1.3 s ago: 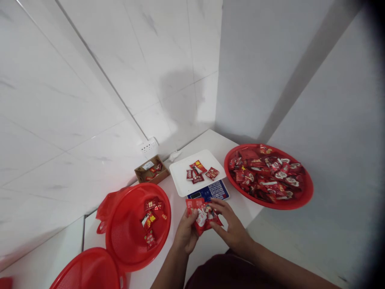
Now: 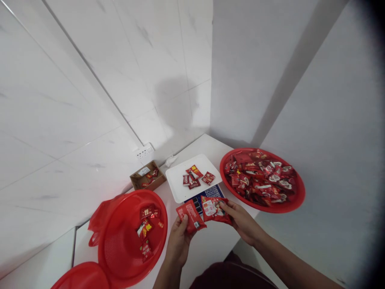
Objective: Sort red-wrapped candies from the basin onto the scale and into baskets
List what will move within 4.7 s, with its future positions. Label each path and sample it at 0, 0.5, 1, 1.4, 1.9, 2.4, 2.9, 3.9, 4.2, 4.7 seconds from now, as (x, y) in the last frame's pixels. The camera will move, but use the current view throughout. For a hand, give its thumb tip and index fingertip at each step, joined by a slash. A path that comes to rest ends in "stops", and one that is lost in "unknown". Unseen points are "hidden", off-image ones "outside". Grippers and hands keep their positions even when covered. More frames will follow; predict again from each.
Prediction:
large plain red packet: (190, 217) (192, 226) (190, 231) (193, 219) (194, 227) (195, 230) (191, 230) stops
red packet with white picture: (215, 210) (217, 211) (220, 214) (228, 212) (263, 189) (256, 196) stops
left hand: (187, 214)/(191, 209) (190, 222)/(191, 220) (189, 229)/(189, 225) (192, 218)/(190, 215) (194, 228)/(189, 227) (195, 231)/(189, 231) (190, 230)/(184, 230) stops
right hand: (218, 203)/(214, 201) (218, 205)/(217, 204) (220, 209)/(221, 208) (230, 206)/(230, 205) (266, 190)/(267, 181) (266, 181)/(269, 180) (267, 180)/(267, 181) (269, 187)/(266, 181) (268, 185)/(265, 183) (257, 175)/(256, 176)

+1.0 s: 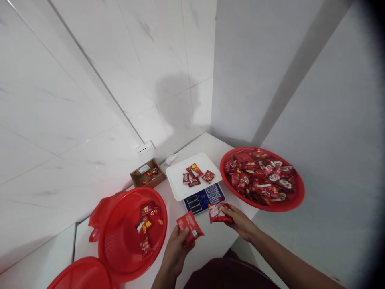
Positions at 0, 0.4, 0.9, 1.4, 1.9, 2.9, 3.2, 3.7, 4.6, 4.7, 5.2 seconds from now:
large plain red packet: (189, 227) (192, 216) (192, 224) (193, 227) (189, 227) (191, 226) (191, 227) (190, 227) (191, 231) (192, 232) (207, 241)
red packet with white picture: (220, 212) (228, 210) (263, 188) (256, 194) stops
small red and white candy: hidden hidden hidden hidden hidden hidden hidden (263, 167) (200, 186) stops
left hand: (189, 226)/(188, 222) (192, 215)/(190, 213) (193, 225)/(188, 224) (195, 228)/(188, 228) (190, 227)/(184, 227) (191, 226)/(186, 226) (191, 226)/(186, 227) (190, 226)/(187, 226) (189, 231)/(188, 228) (191, 232)/(189, 227) (207, 241)/(206, 233)
right hand: (220, 207)/(220, 206) (230, 204)/(230, 203) (266, 188)/(267, 180) (266, 180)/(269, 179) (267, 179)/(267, 179) (269, 186)/(266, 180) (268, 184)/(265, 182) (258, 174)/(256, 175) (219, 216)/(219, 219) (218, 219)/(217, 223) (206, 231)/(208, 239)

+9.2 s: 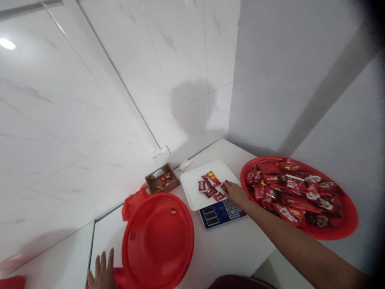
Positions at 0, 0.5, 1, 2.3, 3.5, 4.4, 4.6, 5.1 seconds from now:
red and yellow wrapped candy: (212, 178) (212, 178) (210, 177) (166, 234) stops
square red patterned candy: (224, 187) (205, 196) (157, 252) stops
dark red wrapped candy: (210, 193) (210, 193) (210, 193) (210, 187) (171, 260) stops
red plastic basket: (158, 241) (159, 242) (162, 236) (164, 234) stops
left hand: (105, 278)/(112, 251) (191, 256)/(184, 241) (189, 268)/(187, 245) (191, 269)/(190, 246) (187, 267)/(189, 244) (193, 244)/(188, 227) (216, 246)/(210, 228) (232, 248)/(223, 230)
right hand: (227, 192)/(223, 184) (211, 193)/(208, 184) (208, 186)/(209, 176) (213, 192)/(207, 186) (195, 191)/(191, 188) (280, 213)/(279, 201) (296, 204)/(284, 194) (305, 193)/(295, 190)

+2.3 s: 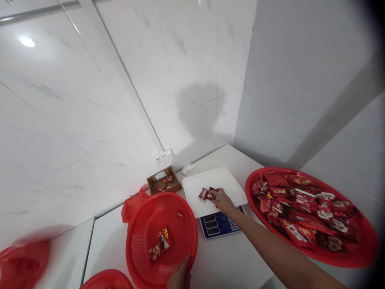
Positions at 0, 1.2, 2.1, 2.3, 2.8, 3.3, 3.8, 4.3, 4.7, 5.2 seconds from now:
dark red wrapped candy: (212, 194) (166, 273) stops
cream and red packet: hidden hidden hidden hidden (313, 197) (313, 197) (310, 193) (305, 196) stops
left hand: (187, 280)/(188, 255) (183, 277)/(187, 253) (191, 253)/(187, 235) (215, 259)/(209, 238) (232, 263)/(223, 242) (240, 267)/(234, 242) (232, 258)/(226, 236) (239, 266)/(233, 242) (242, 274)/(236, 251) (270, 257)/(249, 231)
right hand: (215, 201)/(209, 193) (197, 198)/(193, 194) (286, 230)/(286, 217) (304, 222)/(292, 209) (315, 212)/(305, 207) (292, 220)/(280, 210) (310, 197)/(303, 195) (298, 240)/(283, 213) (314, 217)/(304, 208) (295, 211)/(290, 200)

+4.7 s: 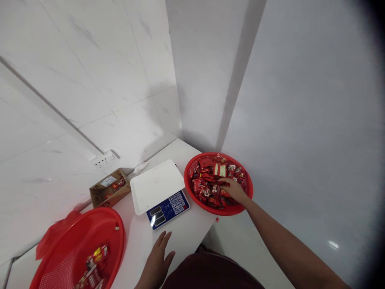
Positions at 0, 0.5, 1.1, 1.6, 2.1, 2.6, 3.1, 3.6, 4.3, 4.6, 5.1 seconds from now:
red candy with white logo: hidden hidden (164, 202) (165, 181) (154, 189) stops
small maroon candy: hidden hidden hidden (167, 175) (167, 170) (160, 180) stops
orange-red wrapped candy: hidden (208, 193) (172, 207) (170, 184) (169, 178) (172, 186) (167, 187) stops
dark red candy with nut picture: hidden hidden (154, 208) (144, 223) (144, 238) (147, 239) (155, 239) (175, 235) (146, 194) stops
left hand: (171, 251)/(170, 233) (182, 229)/(175, 212) (154, 206)/(156, 202) (145, 220)/(147, 218) (146, 234)/(148, 231) (150, 236)/(150, 236) (148, 233)/(156, 235) (173, 236)/(175, 243) (164, 225)/(162, 222) (170, 245)/(170, 244) (171, 241)/(172, 240)
right hand: (221, 187)/(217, 182) (202, 186)/(202, 178) (165, 198)/(165, 197) (164, 176)/(166, 174) (166, 172)/(166, 170) (170, 177)/(170, 178) (173, 188)/(173, 186) (174, 240)/(178, 241) (205, 202)/(202, 200) (214, 207)/(212, 191) (225, 190)/(222, 188)

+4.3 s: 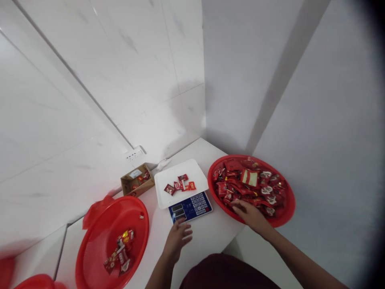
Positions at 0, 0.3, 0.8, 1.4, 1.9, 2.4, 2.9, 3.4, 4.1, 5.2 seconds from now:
yellow and white snack packet: hidden hidden hidden hidden (246, 197) (240, 193) (223, 197) (196, 210) (194, 214) (189, 211)
left hand: (187, 223)/(185, 219) (193, 244)/(192, 242) (195, 240)/(195, 239) (191, 241)/(191, 238) (190, 239)/(190, 236) (190, 237)/(191, 235) (199, 218)/(200, 214) (186, 206)/(188, 203) (182, 209)/(186, 205) (176, 208)/(176, 204)
right hand: (233, 207)/(229, 204) (242, 214)/(239, 196) (257, 198)/(252, 195) (249, 209)/(243, 192) (253, 196)/(250, 192) (246, 192)/(245, 188) (229, 193)/(226, 189) (204, 202)/(200, 199) (202, 210)/(200, 203) (198, 207)/(196, 205)

